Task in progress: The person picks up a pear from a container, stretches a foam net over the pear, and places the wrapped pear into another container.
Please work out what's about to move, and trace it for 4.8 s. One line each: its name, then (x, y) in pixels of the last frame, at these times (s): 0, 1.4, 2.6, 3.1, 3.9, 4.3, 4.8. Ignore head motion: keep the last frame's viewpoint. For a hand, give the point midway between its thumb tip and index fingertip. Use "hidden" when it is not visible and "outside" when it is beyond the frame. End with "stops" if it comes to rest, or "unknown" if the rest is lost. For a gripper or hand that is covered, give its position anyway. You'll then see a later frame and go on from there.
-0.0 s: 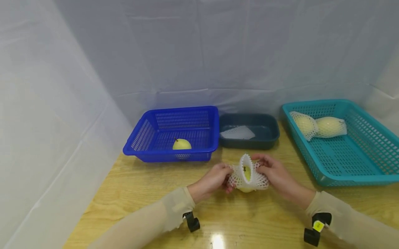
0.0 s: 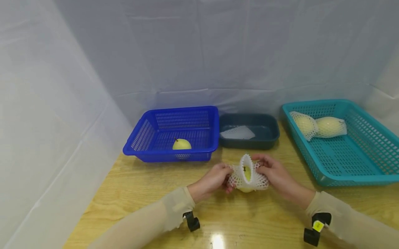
yellow pear: (246, 179) (246, 179) (246, 180) (247, 178) (240, 166) (239, 165) (243, 166)
white foam net: (248, 175) (246, 179) (246, 177) (246, 175) (239, 163) (237, 162) (241, 163)
left hand: (228, 171) (224, 172) (239, 178) (240, 177) (235, 160) stops
right hand: (246, 163) (249, 170) (245, 174) (243, 171) (239, 165) (241, 162) (240, 159)

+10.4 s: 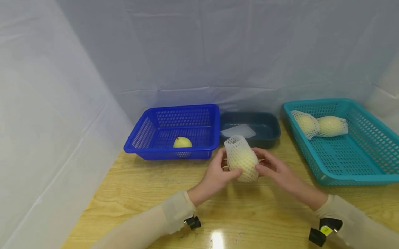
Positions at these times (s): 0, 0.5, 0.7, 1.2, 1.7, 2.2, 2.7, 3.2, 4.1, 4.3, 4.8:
yellow pear: (243, 162) (247, 166) (247, 167) (248, 164) (247, 168) (250, 167) (251, 165) (256, 171) (296, 153) (306, 143) (320, 128)
white foam net: (241, 159) (246, 164) (247, 165) (248, 163) (247, 168) (250, 167) (250, 164) (255, 169) (294, 150) (305, 140) (318, 125)
left hand: (232, 158) (234, 162) (234, 163) (241, 161) (241, 167) (243, 166) (241, 162) (243, 161) (268, 152) (277, 156) (303, 158)
right hand: (245, 156) (244, 160) (244, 161) (244, 160) (242, 165) (240, 165) (242, 164) (247, 163) (285, 145) (295, 135) (308, 121)

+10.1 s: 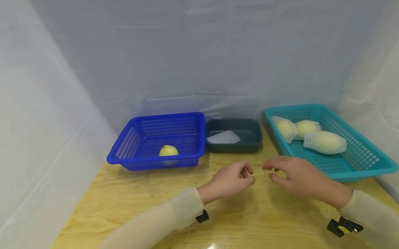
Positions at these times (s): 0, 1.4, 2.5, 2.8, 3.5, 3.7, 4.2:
left hand: (247, 175) (150, 152) (113, 148) (115, 153) (114, 155) stops
right hand: (258, 171) (249, 184) (248, 182) (243, 179) (213, 161) (202, 153) (182, 141)

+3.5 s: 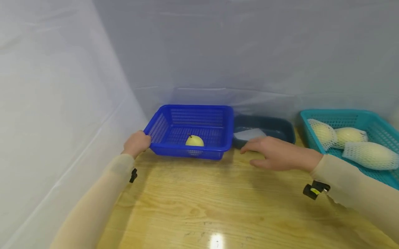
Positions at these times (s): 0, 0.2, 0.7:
right hand: (238, 157) (227, 148) (208, 134)

